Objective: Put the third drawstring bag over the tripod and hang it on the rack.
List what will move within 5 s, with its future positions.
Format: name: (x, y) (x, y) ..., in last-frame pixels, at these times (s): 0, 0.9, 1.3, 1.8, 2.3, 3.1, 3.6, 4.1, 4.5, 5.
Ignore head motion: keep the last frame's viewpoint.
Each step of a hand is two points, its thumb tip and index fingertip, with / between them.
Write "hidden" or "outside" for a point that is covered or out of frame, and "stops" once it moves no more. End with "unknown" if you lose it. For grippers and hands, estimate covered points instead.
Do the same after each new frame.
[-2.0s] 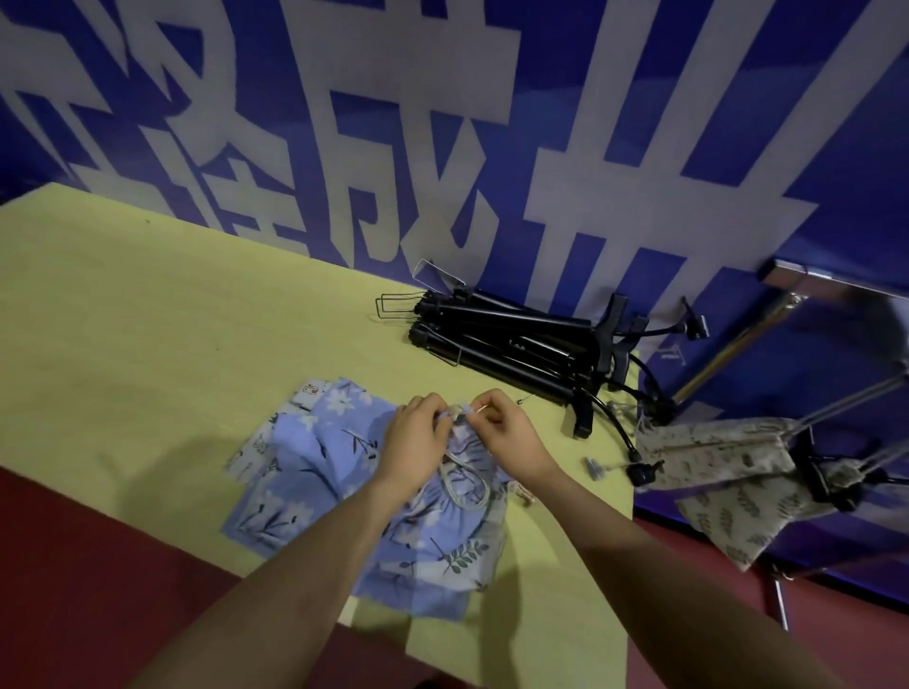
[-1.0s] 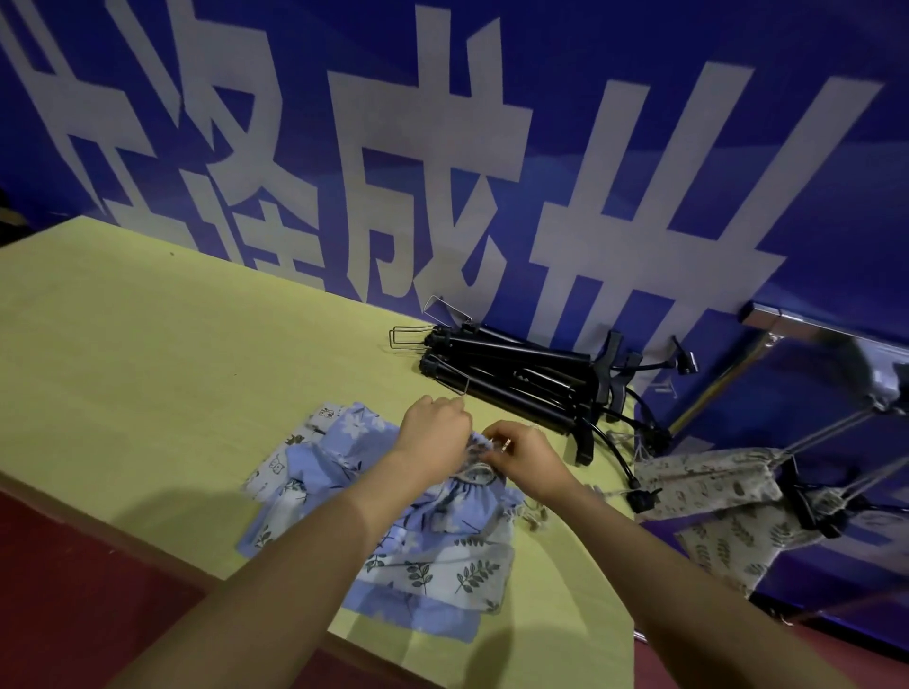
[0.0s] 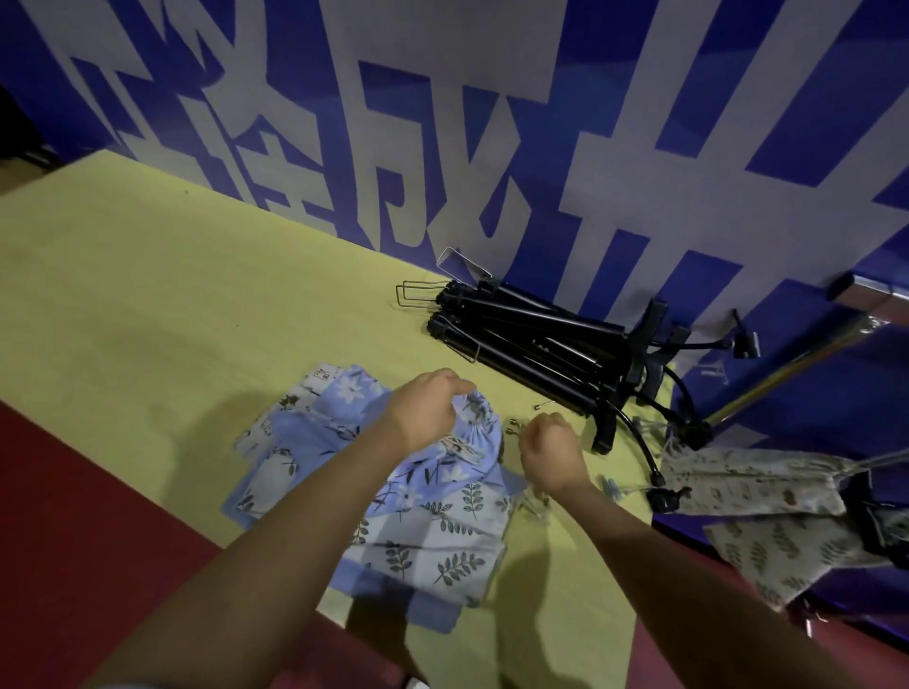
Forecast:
blue floral drawstring bag: (433, 466) (417, 456) (421, 466) (433, 465) (444, 447) (434, 424) (423, 443) (411, 476) (393, 480) (387, 486)
black hand pump (tripod): (547, 320) (547, 320) (547, 320) (547, 320) (547, 320) (559, 328) (568, 324) (579, 448) (586, 442) (582, 437)
left hand: (438, 400)/(472, 379) (427, 363)/(458, 346) (422, 363)/(446, 344) (434, 366)/(444, 353) (456, 363)/(466, 370) (447, 337)/(450, 337) (451, 344)/(455, 327) (447, 390)/(457, 370) (438, 403)/(464, 343) (406, 387)/(421, 388)
right hand: (528, 430)/(528, 438) (465, 386)/(475, 371) (462, 411)/(484, 408) (493, 421)/(487, 408) (527, 366)/(521, 358) (532, 335)/(534, 304) (552, 334)/(553, 291) (571, 465)/(575, 411) (567, 446)/(549, 389) (562, 446)/(545, 394)

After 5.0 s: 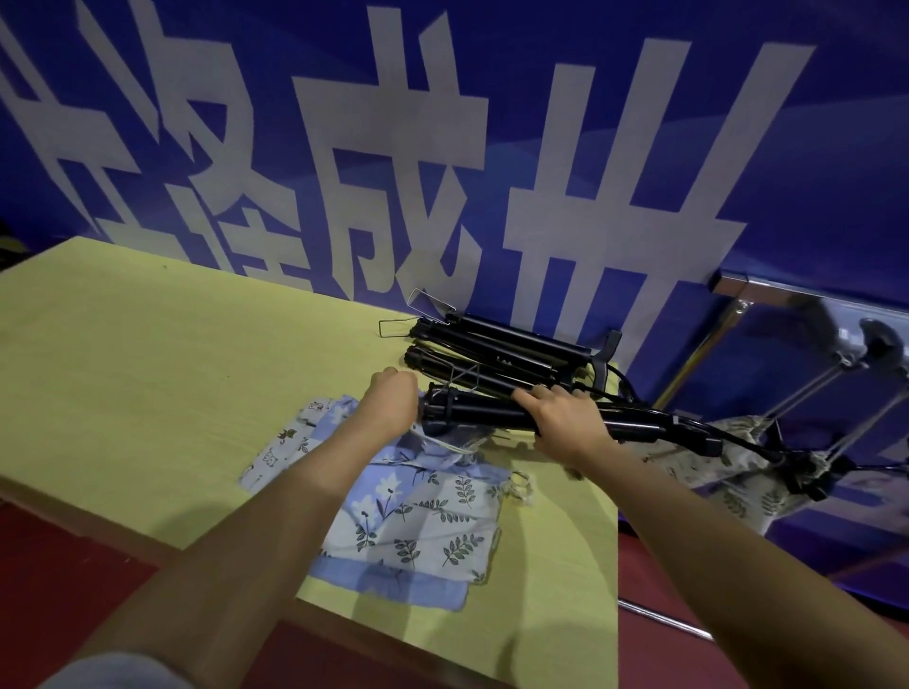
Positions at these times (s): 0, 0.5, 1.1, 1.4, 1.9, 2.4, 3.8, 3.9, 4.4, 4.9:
blue floral drawstring bag: (391, 483) (391, 486) (399, 476) (401, 471) (411, 460) (428, 445) (424, 418) (425, 416) (438, 390) (440, 425)
black hand pump (tripod): (547, 416) (544, 402) (519, 347) (498, 321) (462, 302) (475, 293) (448, 261) (451, 258) (427, 287) (441, 333)
left hand: (398, 394)/(410, 396) (439, 414)/(454, 384) (460, 393)/(443, 358) (453, 382)/(429, 358) (433, 377)/(407, 366) (443, 375)/(419, 342) (388, 318)/(397, 308) (388, 324)/(395, 295) (390, 261)/(402, 274) (420, 286)/(423, 274)
right hand: (532, 426)/(512, 386) (518, 410)/(490, 377) (496, 367)/(479, 345) (482, 388)/(495, 376) (471, 364)/(458, 336) (450, 315)/(464, 307) (427, 299)/(448, 282) (429, 295)/(448, 280) (443, 330)/(448, 300) (446, 375)/(450, 349)

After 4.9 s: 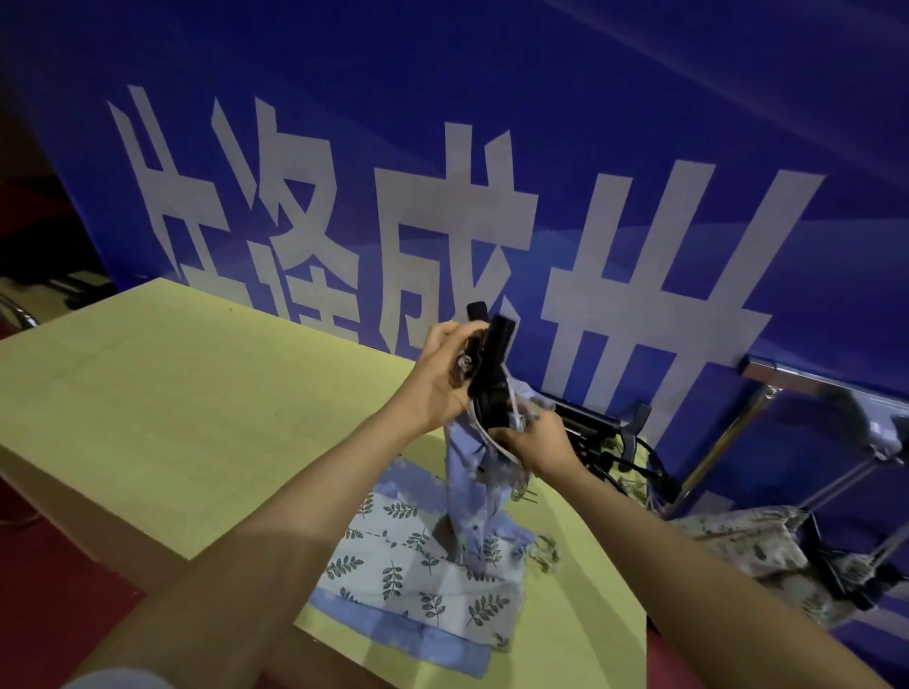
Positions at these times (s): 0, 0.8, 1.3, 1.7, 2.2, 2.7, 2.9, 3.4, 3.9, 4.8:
blue floral drawstring bag: (480, 476) (489, 482) (492, 474) (500, 449) (508, 436) (556, 429) (582, 436) (592, 454) (580, 445) (882, 557)
black hand pump (tripod): (487, 391) (515, 387) (509, 400) (521, 346) (517, 314) (506, 324) (515, 328) (539, 347) (548, 336) (760, 365)
left hand: (476, 347)/(478, 338) (516, 355)/(508, 333) (523, 348)/(504, 317) (528, 321)/(496, 324) (531, 305)/(497, 280) (510, 298)/(507, 284) (522, 298)/(513, 285) (547, 306)/(543, 280) (564, 311)/(557, 283) (749, 357)/(716, 362)
right hand: (486, 430)/(490, 406) (498, 431)/(505, 429) (554, 369)/(541, 373) (564, 253)/(564, 266) (571, 198)/(579, 212) (584, 214)/(563, 194) (586, 188)/(586, 164) (581, 217)/(561, 200) (603, 182)/(583, 161) outside

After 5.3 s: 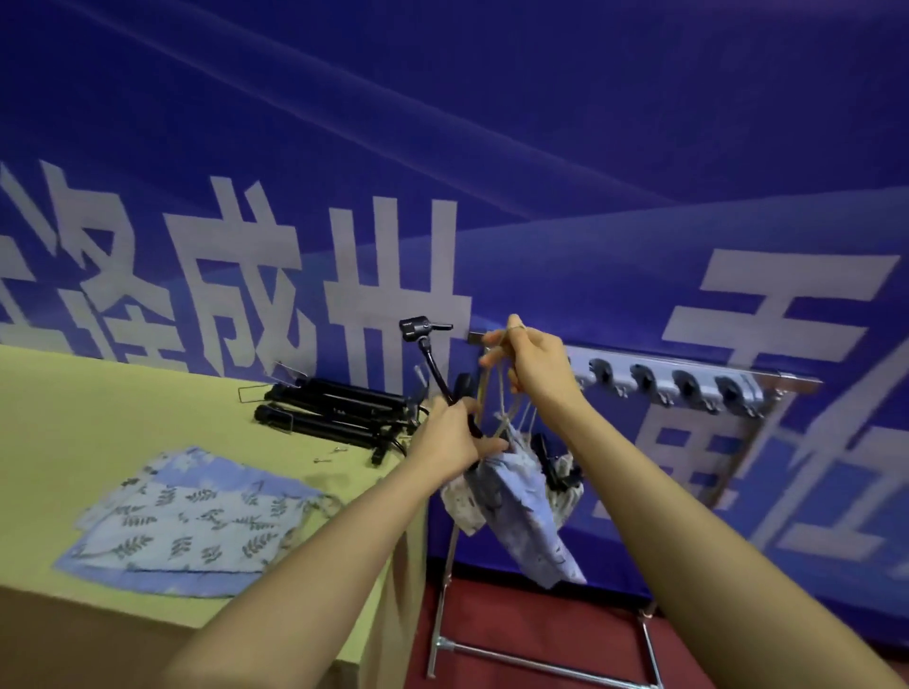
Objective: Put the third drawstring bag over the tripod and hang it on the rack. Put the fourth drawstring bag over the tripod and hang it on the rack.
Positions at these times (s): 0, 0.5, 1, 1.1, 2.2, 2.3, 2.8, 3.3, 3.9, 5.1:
blue floral drawstring bag: (520, 504) (594, 553) (536, 599) (543, 611) (592, 523) (591, 522) (577, 511) (586, 515) stops
black hand pump (tripod): (472, 419) (529, 454) (552, 539) (555, 547) (605, 483) (606, 483) (595, 484) stops
white leaf-print drawstring bag: (192, 528) (192, 528) (192, 528) (192, 528) (192, 528) (192, 528) (192, 528) (192, 528) (192, 528) (186, 489)
left hand: (506, 440)/(478, 408) (555, 492)/(535, 434) (567, 475)/(567, 439) (571, 455)/(559, 447) (615, 403)/(622, 409) (613, 395)/(620, 402) (611, 407)/(611, 414) (563, 408)/(567, 409) (383, 412)/(387, 417) (293, 464)/(280, 461)
right hand: (512, 314)/(484, 343) (551, 355)/(518, 369) (599, 415)/(601, 424) (589, 421)/(597, 437) (641, 391)/(640, 399) (640, 387)/(637, 394) (624, 403)/(625, 414) (598, 410)/(593, 418) (421, 411)/(416, 419) (293, 460)/(296, 470)

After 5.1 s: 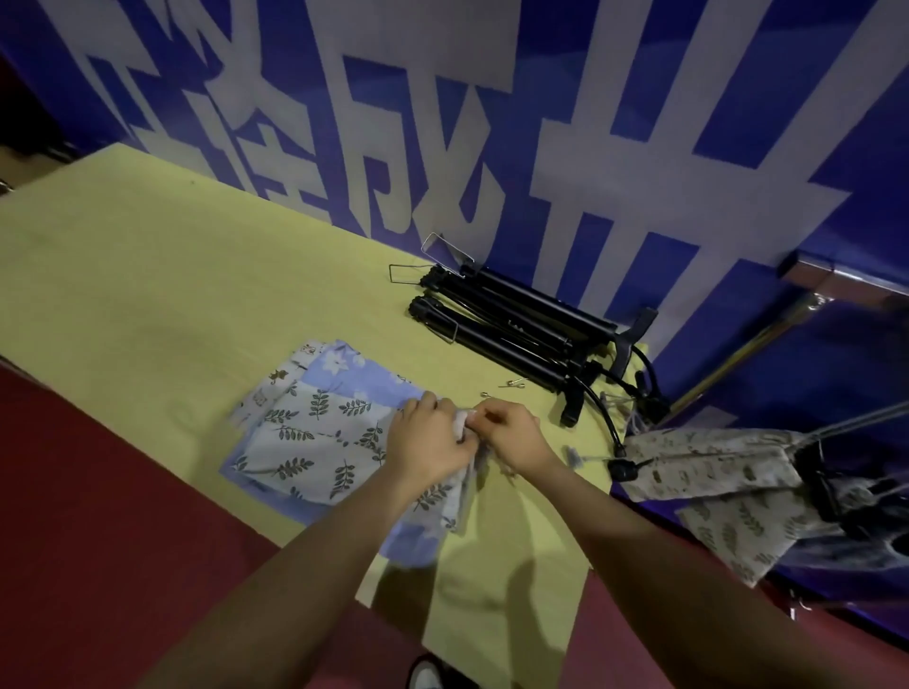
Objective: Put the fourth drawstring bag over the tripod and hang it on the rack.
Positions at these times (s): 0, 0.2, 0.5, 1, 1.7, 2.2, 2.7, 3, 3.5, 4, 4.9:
white leaf-print drawstring bag: (341, 448) (340, 443) (339, 439) (356, 421) (357, 435) (407, 421) (424, 386) (437, 397) (437, 419) (437, 418) (410, 395)
left hand: (470, 425)/(449, 407) (463, 415)/(447, 395) (437, 424)/(458, 397) (416, 380)/(429, 324) (426, 403)/(444, 332) (399, 370)/(422, 288) (366, 326)/(392, 270) (390, 329)/(414, 281) (420, 331)/(431, 303) (415, 324)/(429, 304) (386, 333)/(389, 258)
right hand: (467, 414)/(472, 433) (473, 401)/(477, 416) (476, 386)/(475, 396) (487, 351)/(478, 347) (505, 397)/(499, 395) (432, 389)/(428, 385) (448, 348)/(433, 314) (463, 327)/(456, 323) (484, 349)/(497, 322) (490, 347)/(495, 320) (490, 364)/(506, 322)

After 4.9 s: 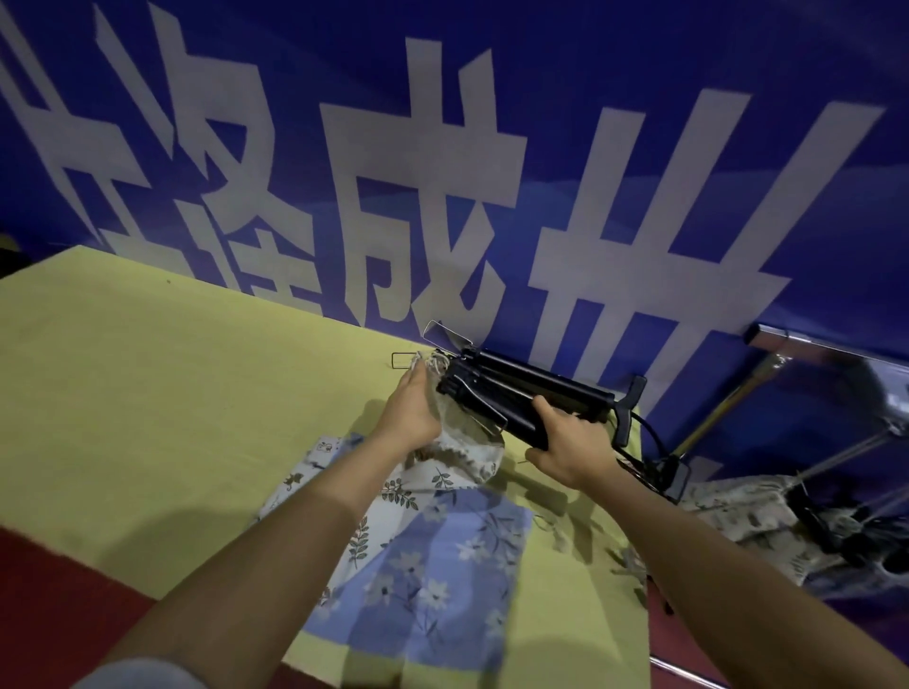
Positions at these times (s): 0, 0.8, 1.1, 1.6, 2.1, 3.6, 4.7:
white leaf-print drawstring bag: (419, 480) (438, 493) (434, 480) (431, 474) (438, 476) (423, 471) (454, 418)
black hand pump (tripod): (533, 426) (553, 388) (522, 350) (480, 312) (483, 327) (424, 364) (423, 335)
left hand: (425, 424)/(419, 352) (491, 428)/(475, 400) (473, 399)/(455, 383) (461, 388)/(446, 374) (465, 401)/(453, 372) (418, 363)/(436, 282) (416, 317)/(450, 277)
right hand: (526, 444)/(534, 401) (518, 402)/(497, 386) (512, 403)/(514, 385) (472, 384)/(466, 389) (481, 376)/(476, 356) (434, 404)/(457, 380) (522, 294)/(513, 284)

